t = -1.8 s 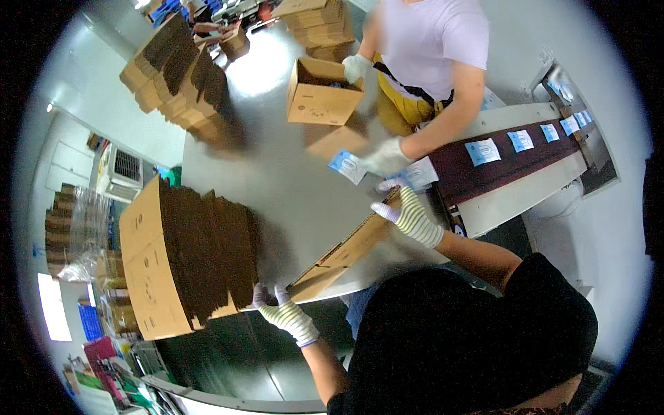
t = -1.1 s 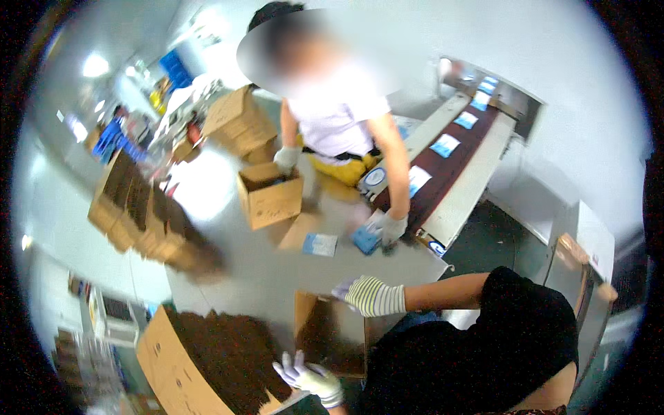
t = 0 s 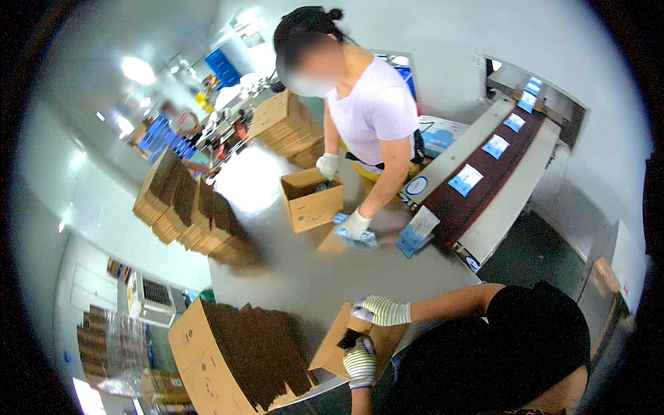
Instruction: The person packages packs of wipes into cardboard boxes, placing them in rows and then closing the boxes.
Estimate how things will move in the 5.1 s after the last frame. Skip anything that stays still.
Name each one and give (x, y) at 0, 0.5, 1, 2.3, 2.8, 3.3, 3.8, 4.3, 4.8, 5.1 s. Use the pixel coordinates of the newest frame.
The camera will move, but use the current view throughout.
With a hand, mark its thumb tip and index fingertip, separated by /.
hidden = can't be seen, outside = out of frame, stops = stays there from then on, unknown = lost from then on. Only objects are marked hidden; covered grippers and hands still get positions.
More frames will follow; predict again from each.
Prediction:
brown cardboard box: (358, 342) (364, 297) (413, 269) (409, 261) (411, 261) (424, 262) (428, 269) (420, 276) stops
left hand: (367, 344)/(362, 344) (354, 340)/(345, 328) (416, 331)/(405, 330) (447, 289)/(435, 290) (452, 282)/(441, 288) (453, 296)/(439, 301) (452, 309)/(437, 309) (455, 303)/(442, 307) (460, 290)/(448, 294) (461, 288)/(449, 292)
right hand: (356, 314)/(356, 310) (382, 287)/(370, 250) (426, 299)/(421, 286) (425, 246)/(420, 247) (421, 248)/(416, 245) (438, 250)/(434, 248) (447, 255)/(443, 259) (465, 268)/(466, 272) (470, 236)/(468, 236) (451, 187)/(437, 179)

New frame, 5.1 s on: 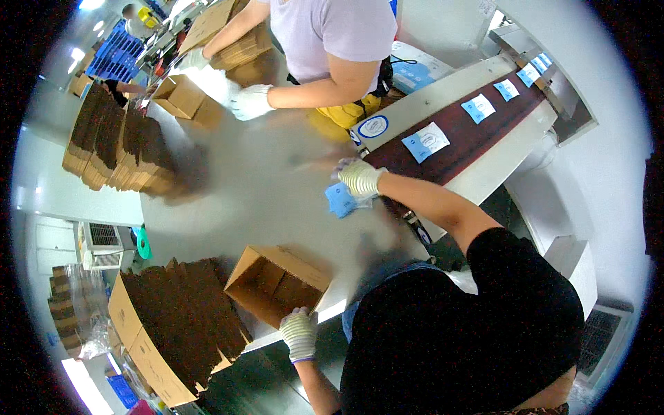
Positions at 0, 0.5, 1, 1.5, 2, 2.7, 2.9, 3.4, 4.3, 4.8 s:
brown cardboard box: (277, 285) (277, 283) (275, 273) (291, 280) (280, 287) (268, 295) (269, 289) (269, 291) (267, 285) (270, 280)
bunch of blue and white wipe packs: (348, 197) (349, 255) (276, 304) (308, 293) (306, 298) (286, 301) (289, 301) (289, 300) (285, 300) hidden
bunch of blue and white wipe packs: hidden hidden (351, 198) (351, 198) (351, 198) (351, 198) (351, 198) (353, 219) (249, 284) (268, 287)
left hand: (317, 313)/(305, 312) (319, 312)/(309, 312) (316, 318)/(315, 320) (316, 318)/(317, 319) (321, 322)/(318, 320) (306, 319)/(301, 318) (306, 321)/(298, 315) (308, 314)/(305, 316) (321, 314)/(309, 309) (322, 303)/(311, 299)
right hand: (350, 190)/(335, 177) (354, 261)/(347, 246) (289, 322)/(271, 299) (313, 300)/(301, 285) (299, 300)/(301, 295) (352, 245)/(346, 231) (360, 191)/(351, 178) (348, 224)/(349, 212) (258, 288)/(248, 277) (277, 321)/(250, 309)

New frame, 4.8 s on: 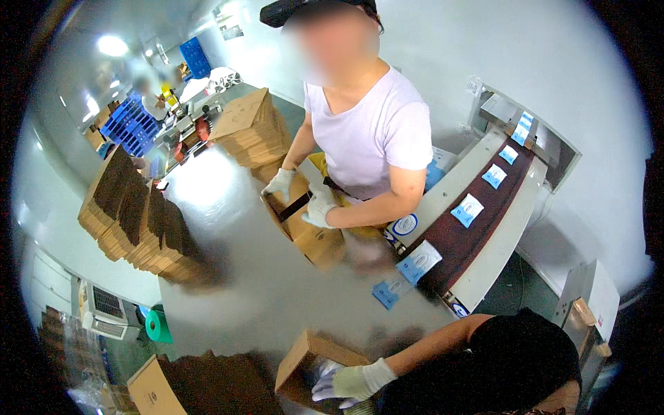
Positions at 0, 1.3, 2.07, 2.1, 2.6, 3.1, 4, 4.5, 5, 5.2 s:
brown cardboard box: (316, 371) (329, 392) (314, 388) (310, 390) (303, 347) (290, 347) (209, 141) (188, 95) stops
bunch of blue and white wipe packs: hidden (346, 400) (346, 395) (343, 398) (339, 389) (333, 371) hidden hidden hidden hidden
bunch of blue and white wipe packs: (328, 376) (324, 398) (315, 384) (312, 386) (307, 372) (299, 344) hidden hidden hidden hidden
bunch of blue and white wipe packs: (392, 289) (391, 288) (421, 334) (420, 332) (262, 129) (261, 312) hidden hidden hidden hidden
left hand: (373, 386)/(361, 384) (377, 409)/(361, 403) (380, 411)/(367, 414) (380, 414)/(366, 414) (456, 365)/(443, 363) outside unknown
right hand: (340, 405)/(312, 397) (402, 283)/(396, 274) (430, 338)/(420, 327) (437, 337)/(428, 329) (308, 220)/(285, 211) outside/(387, 404) (158, 134)/(162, 115) (497, 325)/(460, 310) (484, 113)/(444, 123) (479, 151)/(455, 150)

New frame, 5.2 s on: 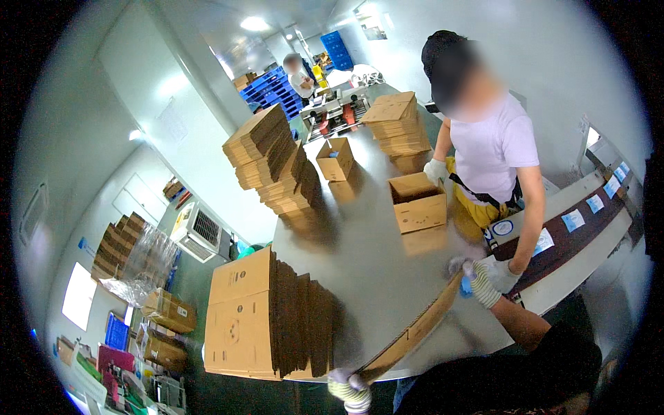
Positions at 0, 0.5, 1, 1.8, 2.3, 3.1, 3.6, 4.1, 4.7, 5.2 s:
brown cardboard box: (412, 334) (395, 331) (399, 325) (388, 332) (391, 337) (398, 325) (388, 340) (389, 321) stops
left hand: (356, 368)/(351, 366) (344, 345)/(324, 342) (349, 339)/(338, 331) (398, 337)/(400, 329) (396, 342)/(392, 342) (378, 368)/(380, 362) (370, 376)/(365, 371) (398, 358)/(393, 356) stops
right hand: (461, 268)/(454, 264) (434, 295)/(438, 293) (435, 294)/(440, 289) (412, 350)/(425, 338) (398, 324)/(396, 314) (392, 352)/(390, 337) (396, 359)/(404, 344) (403, 355)/(405, 353) stops

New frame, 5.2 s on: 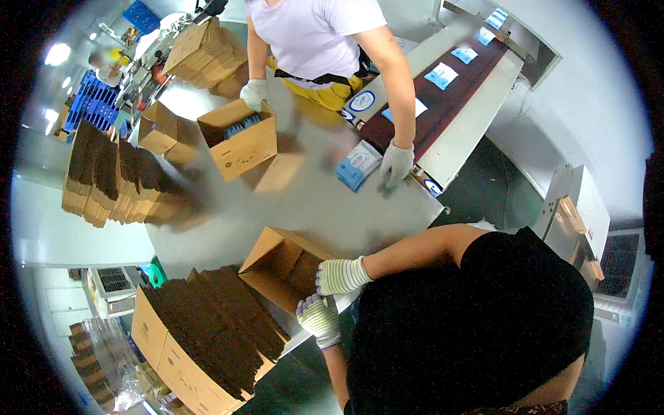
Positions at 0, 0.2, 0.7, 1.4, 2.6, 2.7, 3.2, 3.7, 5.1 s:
bunch of blue and white wipe packs: hidden hidden hidden (360, 164) (360, 164) (360, 164) (357, 167) (358, 164) (293, 293)
left hand: (328, 295)/(320, 300) (327, 296)/(320, 301) (327, 296)/(320, 300) (326, 296)/(318, 299) (323, 294)/(316, 298) (324, 294)/(316, 298) (321, 292)/(313, 294) (321, 289)/(310, 292) (338, 282)/(334, 277)
right hand: (329, 292)/(328, 288) (328, 294)/(327, 289) (328, 292)/(328, 288) (326, 292)/(326, 288) (324, 291)/(321, 285) (325, 290)/(318, 283) (365, 172)/(359, 162) (362, 140)/(358, 134) (320, 286)/(293, 264)

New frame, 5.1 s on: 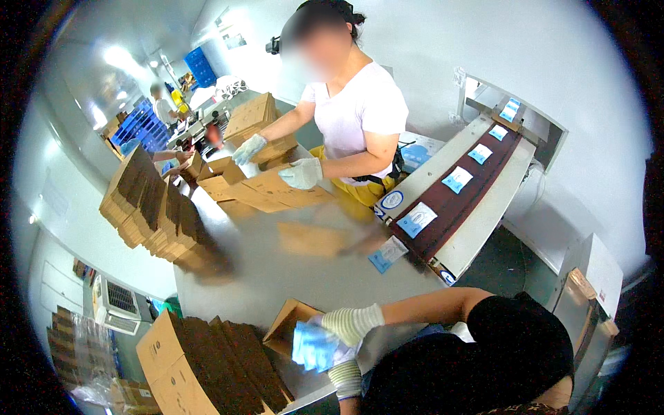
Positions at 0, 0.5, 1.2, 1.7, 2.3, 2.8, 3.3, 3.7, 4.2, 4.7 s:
brown cardboard box: (304, 334) (320, 336) (323, 335) (323, 334) (318, 332) (326, 329) (347, 318) stops
bunch of blue and white wipe packs: (316, 345) (341, 351) (343, 339) (341, 339) (344, 342) (347, 346) (375, 327) stops
bunch of blue and white wipe packs: (388, 254) (388, 254) (388, 254) (395, 259) (320, 332) (326, 333) (346, 317) (344, 322) stops
left hand: (356, 349)/(354, 345) (366, 359)/(363, 358) (360, 361)/(356, 360) (360, 365)/(356, 360) (361, 357)/(354, 355) (364, 363)/(358, 359) (392, 352)/(386, 350) (392, 350)/(386, 347) (395, 352)/(388, 346) (397, 350)/(388, 344)
right hand: (342, 346)/(321, 323) (344, 344)/(340, 340) (390, 277)/(383, 269) (397, 258)/(390, 251) (328, 332)/(314, 323) (313, 338)/(301, 335) (446, 153)/(437, 160) (446, 188)/(442, 193) (413, 218)/(404, 210) (411, 222)/(404, 219)

